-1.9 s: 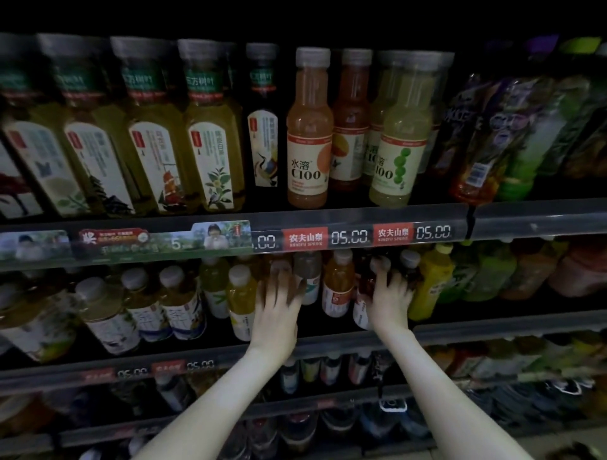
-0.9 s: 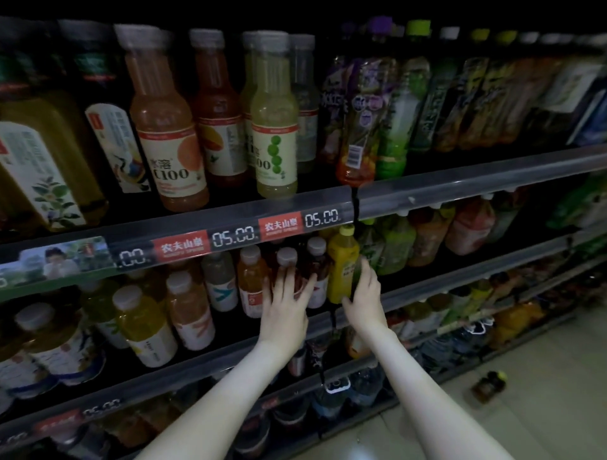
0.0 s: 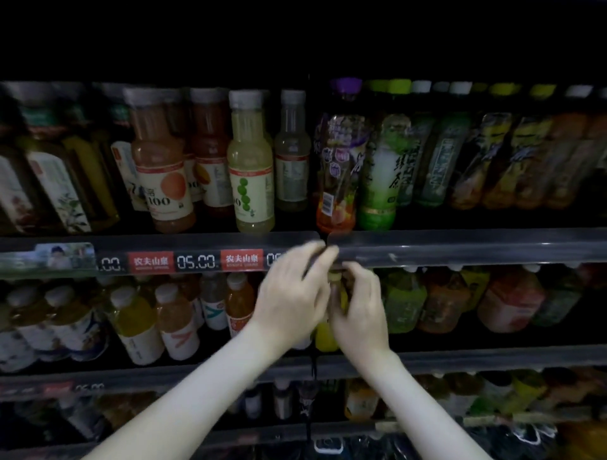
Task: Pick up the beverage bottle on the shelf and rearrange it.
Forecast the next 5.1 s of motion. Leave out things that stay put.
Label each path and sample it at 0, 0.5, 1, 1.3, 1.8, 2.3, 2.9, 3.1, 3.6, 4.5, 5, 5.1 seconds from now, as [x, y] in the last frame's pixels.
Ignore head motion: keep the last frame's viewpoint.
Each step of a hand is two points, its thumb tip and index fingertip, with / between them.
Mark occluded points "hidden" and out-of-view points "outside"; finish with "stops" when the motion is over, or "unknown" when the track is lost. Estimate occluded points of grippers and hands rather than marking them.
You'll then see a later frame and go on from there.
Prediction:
light green drink bottle with white cap: hidden hidden hidden outside outside outside outside [284, 443] [493, 331] outside outside outside
left hand: [321, 268]/[327, 244] [263, 201]/[216, 151] [236, 250]/[225, 213] [191, 402]/[197, 377] outside outside outside [297, 457]/[293, 429] [546, 348]/[497, 311] outside outside outside
right hand: [334, 285]/[345, 259] [272, 208]/[292, 171] [252, 246]/[256, 213] [218, 400]/[214, 366] outside outside outside [290, 457]/[294, 418] [479, 364]/[483, 324] outside outside outside

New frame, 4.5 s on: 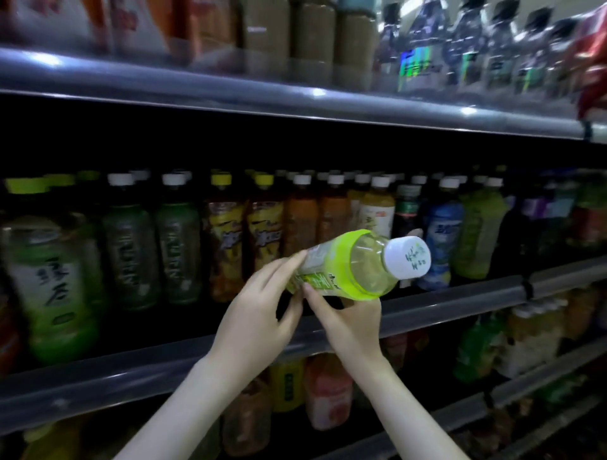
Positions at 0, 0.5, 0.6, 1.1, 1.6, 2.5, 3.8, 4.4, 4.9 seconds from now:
light green drink bottle with white cap: [346, 267] [550, 260] [555, 254] [549, 230] [504, 225] [501, 230] stops
large pink-label peach drink bottle: [328, 391] [328, 391] [328, 391] [328, 391] [328, 391] [328, 391] [354, 412] [432, 381] [402, 362]
left hand: [299, 293]/[301, 251] [443, 258]/[435, 214] [454, 255]/[444, 211] [490, 262]/[498, 220] [493, 249]/[503, 213] [382, 442]/[375, 390] [370, 433]/[349, 380] [423, 394]/[399, 364] [389, 387]/[378, 348]
right hand: [303, 285]/[313, 268] [494, 269]/[504, 254] [504, 261]/[517, 249] [521, 240]/[540, 231] [489, 240]/[500, 218] [431, 403]/[433, 362] [379, 424]/[376, 397] [460, 379]/[459, 360] [405, 336]/[406, 334]

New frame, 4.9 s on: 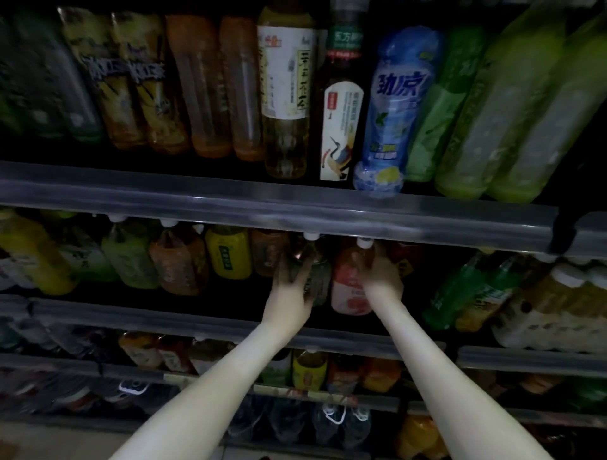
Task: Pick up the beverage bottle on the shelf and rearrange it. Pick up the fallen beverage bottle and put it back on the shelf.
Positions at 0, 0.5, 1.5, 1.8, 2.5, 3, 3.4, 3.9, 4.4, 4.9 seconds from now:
large pink-label peach drink bottle: [354, 279] [354, 285] [367, 283] stops
large amber tea bottle with white cap: [179, 259] [179, 259] [179, 258] [187, 261] [209, 289] [261, 277] [263, 271] stops
left hand: [310, 292]/[312, 252] [328, 271]/[305, 232] [145, 284]/[144, 263] [129, 283]/[128, 253] [186, 302]/[189, 256] [244, 265]/[249, 254] [244, 279]/[247, 250] [167, 294]/[167, 256] [51, 268]/[45, 233] [146, 387]/[157, 351]
right hand: [356, 251]/[368, 251] [337, 288]/[372, 265] [160, 270]/[191, 231] [164, 259]/[192, 229] [187, 304]/[207, 266] [257, 279]/[268, 246] [261, 280]/[255, 238] [203, 300]/[210, 259] [115, 279]/[115, 239] [158, 365]/[159, 336]

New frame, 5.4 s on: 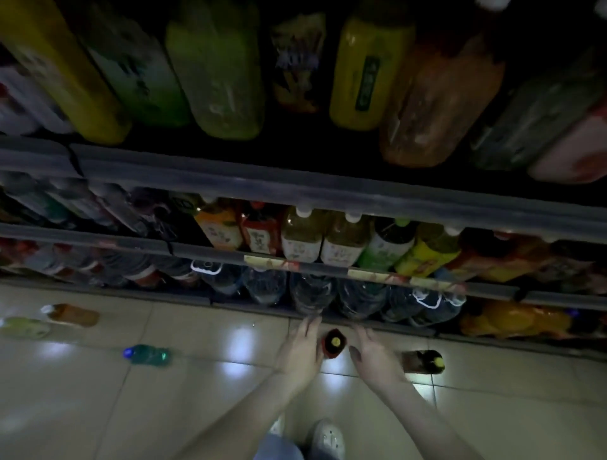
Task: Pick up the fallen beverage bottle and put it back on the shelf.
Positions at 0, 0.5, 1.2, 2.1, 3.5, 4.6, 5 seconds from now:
dark drink bottle with red label and gold cap: [333, 344] [332, 343] [352, 364] outside outside outside outside
left hand: [319, 341]/[317, 307] [319, 349]/[320, 326] [348, 390]/[340, 333] outside outside [467, 361]/[462, 330] [420, 355]/[411, 333]
right hand: [352, 343]/[352, 319] [337, 353]/[335, 332] [359, 361]/[371, 359] outside outside [511, 377]/[500, 353] [437, 373]/[435, 353]

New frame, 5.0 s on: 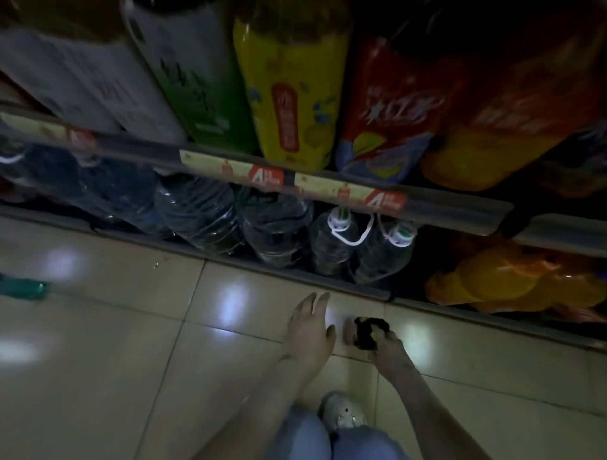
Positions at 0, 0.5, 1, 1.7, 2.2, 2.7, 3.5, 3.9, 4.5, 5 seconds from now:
large iced tea bottle with yellow label and cap: [368, 333] [361, 343] outside hidden hidden hidden hidden hidden hidden hidden
teal Fanta bottle with blue cap: [21, 287] [21, 287] [21, 287] [21, 287] [21, 287] [21, 287] [21, 287] [21, 287] [21, 287] outside
left hand: [330, 321]/[326, 286] [347, 371]/[347, 304] unknown
right hand: [371, 350]/[377, 322] [367, 342]/[380, 336] unknown

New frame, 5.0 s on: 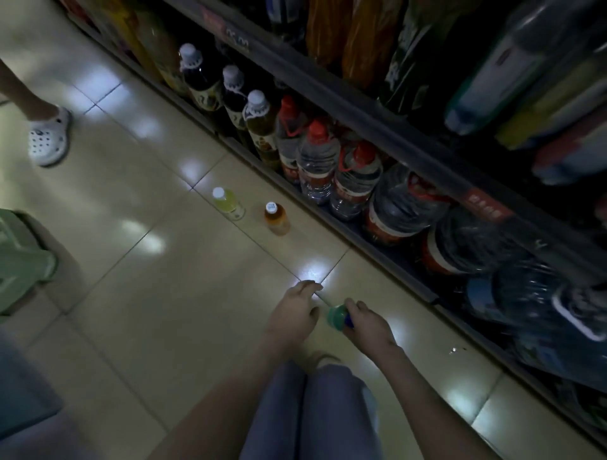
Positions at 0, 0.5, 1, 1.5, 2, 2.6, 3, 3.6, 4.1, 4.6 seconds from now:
teal Fanta bottle with blue cap: [340, 318] outside hidden hidden hidden hidden hidden hidden hidden hidden

